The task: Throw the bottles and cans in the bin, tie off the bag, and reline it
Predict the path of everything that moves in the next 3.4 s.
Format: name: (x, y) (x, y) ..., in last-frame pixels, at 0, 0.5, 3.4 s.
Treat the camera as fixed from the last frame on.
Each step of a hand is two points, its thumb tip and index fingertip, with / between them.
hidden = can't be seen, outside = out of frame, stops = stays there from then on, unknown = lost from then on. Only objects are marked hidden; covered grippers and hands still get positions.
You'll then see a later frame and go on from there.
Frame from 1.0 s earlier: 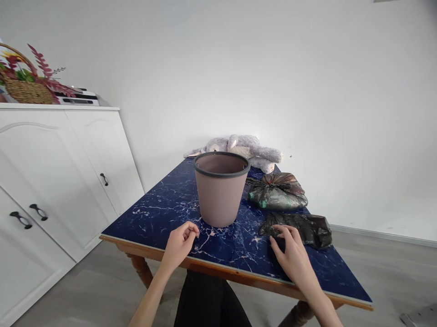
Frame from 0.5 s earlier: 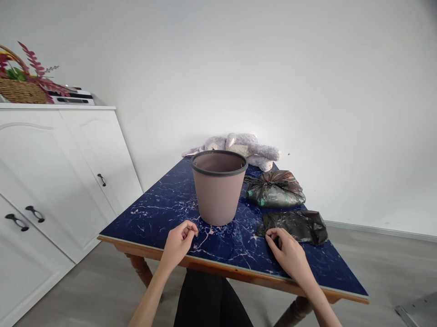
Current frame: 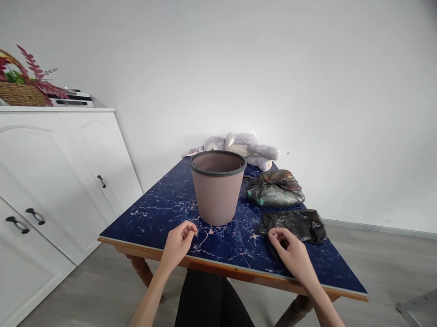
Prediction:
empty black bin liner: (294, 225) (284, 230) (252, 274)
left hand: (193, 231)/(196, 235) (192, 232)/(196, 236) (182, 263)/(186, 262)
right hand: (270, 234)/(269, 235) (259, 245)/(256, 246) (274, 231)/(261, 232)

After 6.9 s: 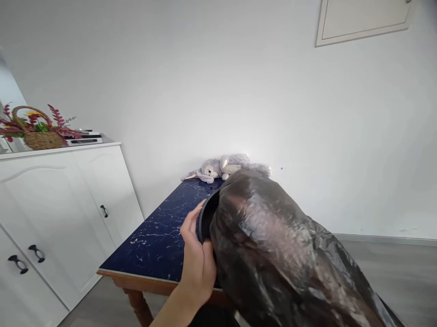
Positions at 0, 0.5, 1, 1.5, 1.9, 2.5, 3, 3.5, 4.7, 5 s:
mauve plastic bin with dark rim: (208, 223) (227, 236) (195, 223) (203, 239) (203, 239) (203, 239) (203, 239) (203, 239) (210, 238) (216, 236)
empty black bin liner: hidden hidden (224, 237) (214, 214) (217, 214) (202, 208) (200, 210) (198, 212) (213, 219) (218, 216)
left hand: (209, 234)/(198, 210) (218, 256)/(217, 227) (183, 221)/(180, 201) (187, 198)/(191, 190) (201, 193)/(205, 200) (167, 183)/(173, 193) (157, 197)/(164, 205) (157, 210)/(153, 205) (177, 218)/(189, 214) (174, 230)/(182, 233)

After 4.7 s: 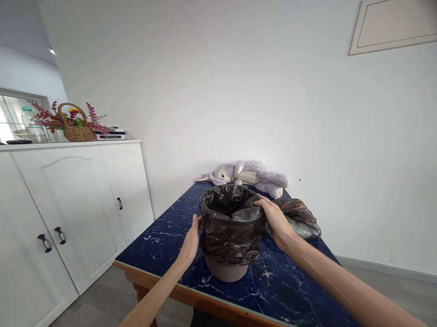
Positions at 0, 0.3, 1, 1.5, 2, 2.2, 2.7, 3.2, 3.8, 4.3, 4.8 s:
mauve plastic bin with dark rim: (229, 243) (235, 242) (327, 256) (344, 257) stops
empty black bin liner: (231, 223) (238, 221) (334, 235) (355, 237) stops
left hand: (195, 218)/(206, 215) (190, 230)/(196, 233) (189, 233)/(196, 239) (201, 238)/(202, 248) (201, 238)/(202, 248) (200, 239)/(202, 248) (199, 238)/(201, 247) (196, 238)/(198, 239) (192, 239)/(195, 242) stops
right hand: (255, 202)/(249, 196) (264, 204)/(259, 185) (365, 223)/(358, 198) (312, 292)/(296, 279) (258, 252)/(256, 240) (261, 245)/(257, 226) (262, 240)/(257, 236) (260, 242)/(256, 242) (260, 242)/(256, 243) (261, 241)/(255, 239) (263, 240)/(258, 230)

